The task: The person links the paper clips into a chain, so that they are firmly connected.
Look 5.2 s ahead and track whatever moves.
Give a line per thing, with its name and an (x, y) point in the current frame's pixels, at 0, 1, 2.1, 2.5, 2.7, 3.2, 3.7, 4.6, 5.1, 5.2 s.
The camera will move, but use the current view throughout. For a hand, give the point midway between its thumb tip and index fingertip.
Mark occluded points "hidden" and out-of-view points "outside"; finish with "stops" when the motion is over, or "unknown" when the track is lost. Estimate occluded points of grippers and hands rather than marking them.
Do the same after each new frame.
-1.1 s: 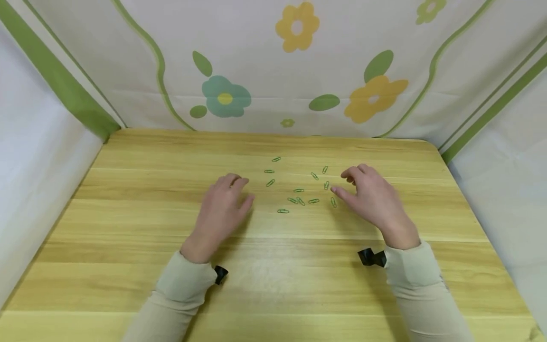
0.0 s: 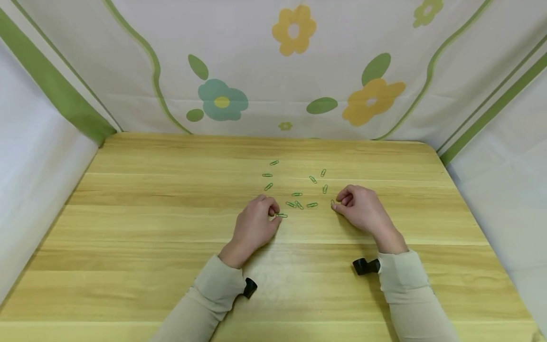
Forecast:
green paper clip: (281, 216) (282, 213) (287, 196) (288, 192) stops
green paper clip: (332, 204) (331, 203) (322, 190) (310, 190) (307, 187) (305, 184) (300, 188) (297, 190) stops
left hand: (280, 219) (279, 216) (287, 197) (287, 196) stops
right hand: (337, 205) (336, 206) (322, 191) (313, 188) (309, 187) (307, 181) (302, 185) (299, 188) (298, 192) (296, 194)

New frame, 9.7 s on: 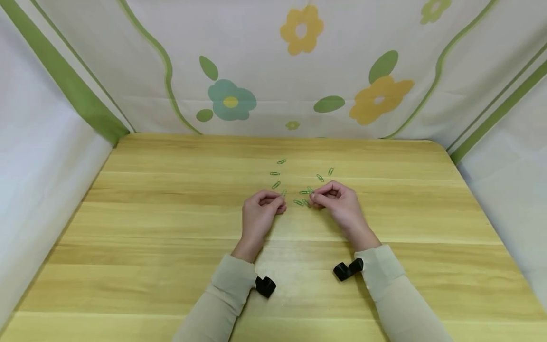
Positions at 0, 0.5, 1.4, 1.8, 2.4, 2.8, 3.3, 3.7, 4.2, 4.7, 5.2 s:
green paper clip: (310, 191) (310, 190) (310, 191) (310, 191) (311, 187) (306, 190) (301, 193) (300, 194) stops
left hand: (283, 198) (285, 197) (285, 197) (286, 196) (285, 194) (289, 197) (293, 200) stops
right hand: (313, 196) (314, 194) (312, 192) (312, 189) (313, 185) (309, 188) (303, 190) (302, 192) (300, 194) stops

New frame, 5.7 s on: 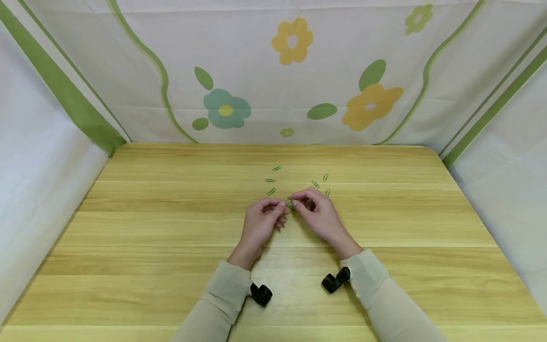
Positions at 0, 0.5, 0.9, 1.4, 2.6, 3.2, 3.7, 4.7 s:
green paper clip: (291, 201) (292, 200) (292, 199) (294, 196) (283, 194) stops
green paper clip: (300, 209) (300, 209) (300, 209) (300, 209) (300, 209) (300, 209) (299, 213) (297, 197)
right hand: (291, 200) (295, 200) (296, 198) (299, 196) (304, 204) (303, 214) (303, 215) (299, 200)

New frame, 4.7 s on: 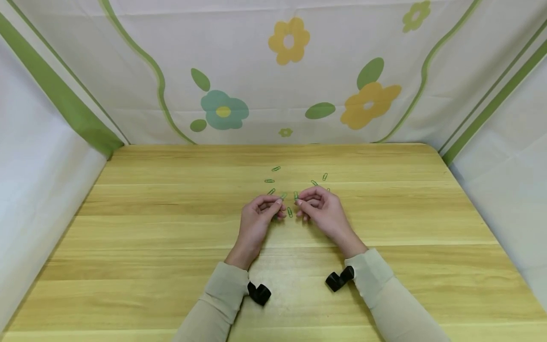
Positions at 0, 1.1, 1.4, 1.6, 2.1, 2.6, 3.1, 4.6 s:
green paper clip: (283, 196) (286, 201) (285, 200) (285, 200) (289, 203) (289, 209) hidden hidden
green paper clip: (296, 198) (293, 200) (292, 199) (293, 197) (297, 198) (294, 202) (271, 192) (272, 197)
green paper clip: (290, 213) (290, 213) (290, 213) (290, 213) (290, 213) (290, 213) (290, 213) (291, 200)
left hand: (282, 201) (285, 204) (283, 203) (283, 202) (288, 208) (291, 208) (271, 192) (270, 198)

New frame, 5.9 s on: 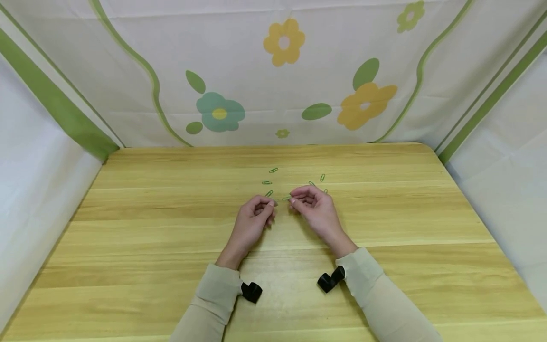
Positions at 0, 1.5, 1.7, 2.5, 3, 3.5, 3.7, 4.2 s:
right hand: (291, 199) (285, 203) (285, 203) (284, 204) (281, 206) (282, 206) stops

